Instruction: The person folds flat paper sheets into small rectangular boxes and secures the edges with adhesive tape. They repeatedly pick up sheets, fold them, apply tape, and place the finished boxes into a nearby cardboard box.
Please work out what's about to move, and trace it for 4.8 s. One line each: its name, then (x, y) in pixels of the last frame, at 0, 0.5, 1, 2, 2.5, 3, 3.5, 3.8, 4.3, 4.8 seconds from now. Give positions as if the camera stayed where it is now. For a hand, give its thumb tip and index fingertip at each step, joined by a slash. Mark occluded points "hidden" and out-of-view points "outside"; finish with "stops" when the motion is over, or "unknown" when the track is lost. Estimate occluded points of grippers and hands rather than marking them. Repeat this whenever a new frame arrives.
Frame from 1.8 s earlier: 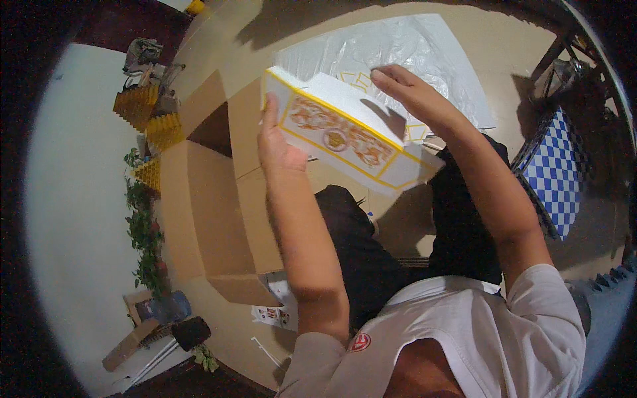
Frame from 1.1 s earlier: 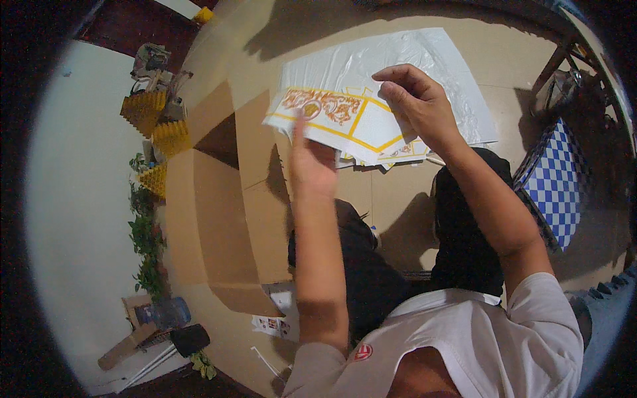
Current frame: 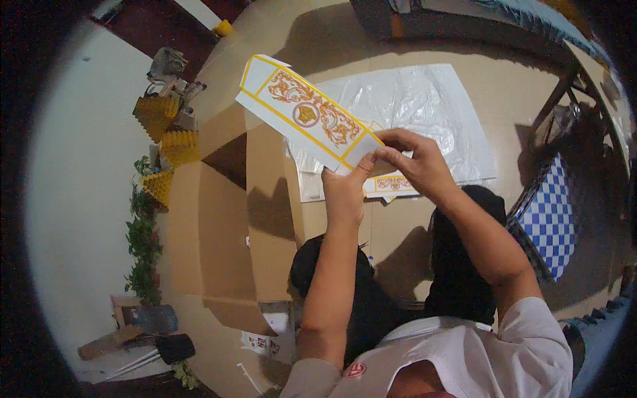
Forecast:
white paper box sheet with yellow border and ornate print: (311, 114) (328, 114) (369, 148) (369, 186) (372, 191) (382, 190) (379, 186) (382, 193) (362, 169) (341, 154)
left hand: (373, 153)/(358, 138) (324, 145)/(328, 139) (337, 154)/(338, 149) (334, 146)/(302, 133) (339, 138)/(312, 128) (369, 136)/(331, 130) (373, 144)/(333, 133) (362, 144)/(339, 134) (357, 144)/(340, 137) (348, 148)/(312, 134)
right hand: (381, 151)/(376, 141) (383, 155)/(381, 156) (385, 140)/(382, 98) (371, 133)/(369, 139) (372, 135)/(358, 143) (375, 127)/(365, 134) (375, 143)/(366, 145) (375, 144)/(363, 149) (363, 162)/(359, 162) (366, 166)/(361, 164)

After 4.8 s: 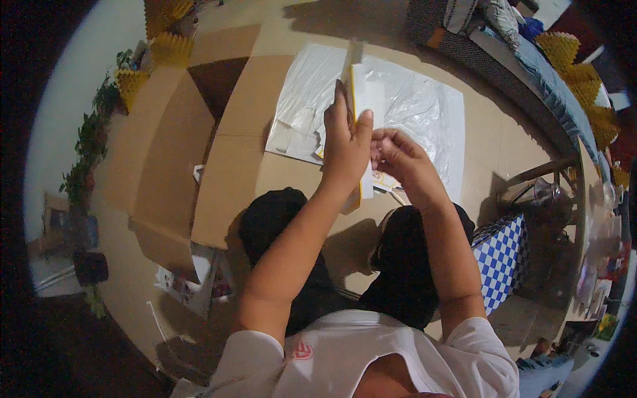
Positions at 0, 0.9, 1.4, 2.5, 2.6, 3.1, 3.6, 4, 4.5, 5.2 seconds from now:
white paper box sheet with yellow border and ornate print: (358, 117) (372, 157) (374, 159) (373, 177) (373, 177) (376, 180) (394, 141) (383, 117) (368, 131) (383, 149)
left hand: (369, 115)/(337, 85) (356, 114)/(349, 123) (360, 116)/(352, 125) (381, 157)/(372, 158) (382, 158)/(373, 159) (374, 185)/(365, 180) (375, 152)/(371, 150) (376, 147)/(373, 146) (370, 143)/(365, 143) (378, 157)/(370, 157)
right hand: (382, 140)/(373, 137) (387, 136)/(387, 134) (383, 139)/(381, 138) (379, 168)/(379, 154) (379, 168)/(380, 155) (377, 183)/(381, 168) (406, 122)/(416, 102) (389, 145)/(390, 118) (428, 128)/(423, 107) (420, 235)/(422, 234)

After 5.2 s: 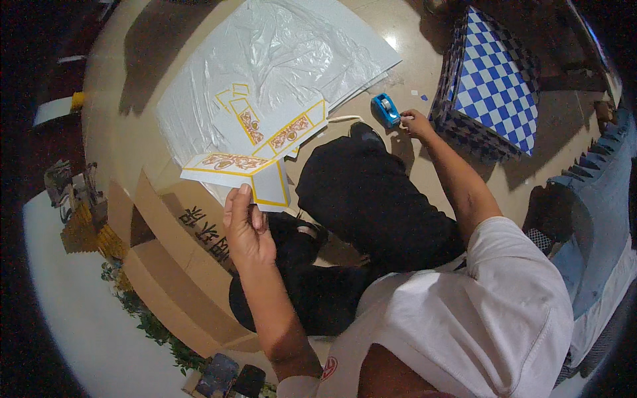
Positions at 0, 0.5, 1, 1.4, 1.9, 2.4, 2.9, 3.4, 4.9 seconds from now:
white paper box sheet with yellow border and ornate print: (239, 169) (248, 158) (249, 155) (241, 159) (213, 166) (166, 190) (142, 203) (146, 224) (261, 189)
left hand: (242, 187)/(241, 188) (252, 177)/(251, 178) (254, 174)/(253, 173) (252, 173)/(250, 174) (247, 169)/(248, 173) (232, 181)/(231, 182) (229, 202)/(222, 204) (218, 214)/(215, 211) (288, 253)/(296, 242)
right hand: (400, 119)/(401, 115) (394, 117)/(395, 118) (400, 122)/(398, 126) (398, 124)/(394, 128) (360, 113)/(356, 99) (235, 182)/(205, 135) (227, 192)/(208, 163) (218, 198)/(208, 180) (221, 98)/(220, 65)

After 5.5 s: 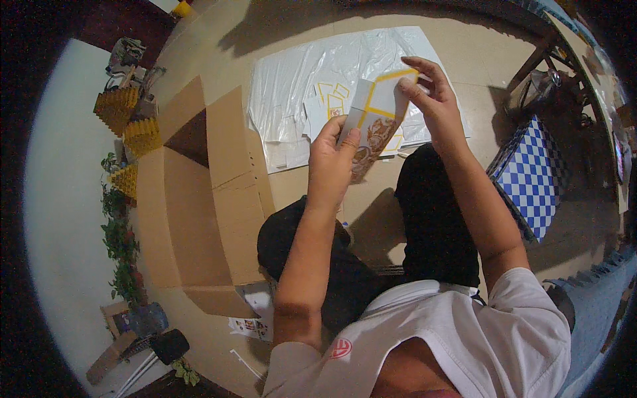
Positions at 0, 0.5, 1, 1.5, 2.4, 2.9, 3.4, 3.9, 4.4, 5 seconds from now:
white paper box sheet with yellow border and ornate print: (376, 121) (378, 135) (384, 141) (377, 160) (380, 157) (369, 134) (372, 122) (386, 136) stops
left hand: (360, 130)/(363, 124) (360, 134)/(359, 127) (374, 142)/(372, 132) (381, 145)/(381, 139) (389, 144)/(387, 140) (376, 130)/(372, 124) (378, 122)/(375, 118) (378, 129)/(372, 127) stops
right hand: (401, 85)/(406, 64) (386, 101)/(387, 103) (378, 113)/(374, 107) (370, 126)/(363, 118) (381, 125)/(357, 107) (389, 116)/(367, 103) (386, 111)/(373, 101) (451, 143)/(450, 140) (444, 179)/(448, 178) (446, 181)/(444, 182)

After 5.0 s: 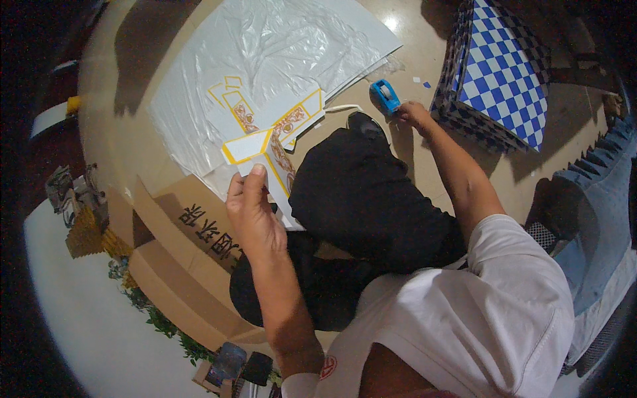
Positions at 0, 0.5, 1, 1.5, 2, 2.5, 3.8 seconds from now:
white paper box sheet with yellow border and ornate print: (267, 167) (264, 167) (243, 174) (177, 202) (146, 266) (151, 282) (168, 243)
left hand: (257, 166)/(254, 159) (250, 169)/(249, 163) (242, 173)/(245, 169) (212, 201)/(211, 204) (199, 252)/(185, 262) (205, 266)/(191, 278) (211, 250)/(201, 241)
right hand: (399, 108)/(397, 109) (396, 110)/(393, 114) (360, 106)/(359, 101) (190, 208)/(173, 165) (177, 265)/(165, 216) (178, 273)/(178, 233) (192, 244)/(162, 181)

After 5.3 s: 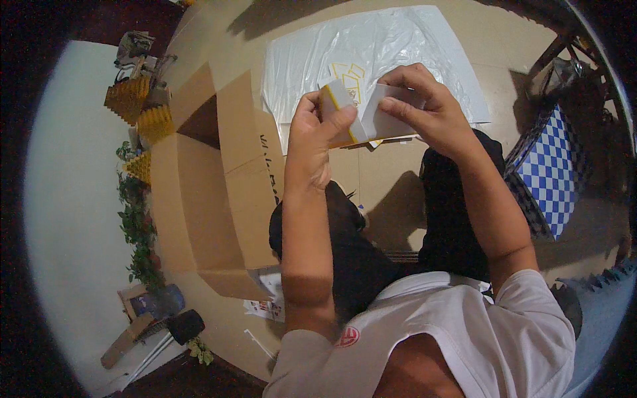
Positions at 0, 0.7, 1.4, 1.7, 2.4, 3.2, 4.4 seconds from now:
white paper box sheet with yellow border and ornate print: (370, 117) (379, 118) (375, 119) (378, 120) (384, 119) (391, 128) (334, 55)
left hand: (351, 108)/(335, 88) (363, 107)/(350, 95) (347, 105)/(334, 98) (362, 110)/(347, 99) (367, 120)/(350, 96) (383, 127)/(373, 92) (330, 92)/(319, 93)
right hand: (385, 105)/(385, 87) (390, 102)/(384, 83) (387, 107)/(382, 87) (383, 108)/(381, 91) (386, 99)/(382, 85) (383, 111)/(380, 94) (381, 61)/(392, 48)

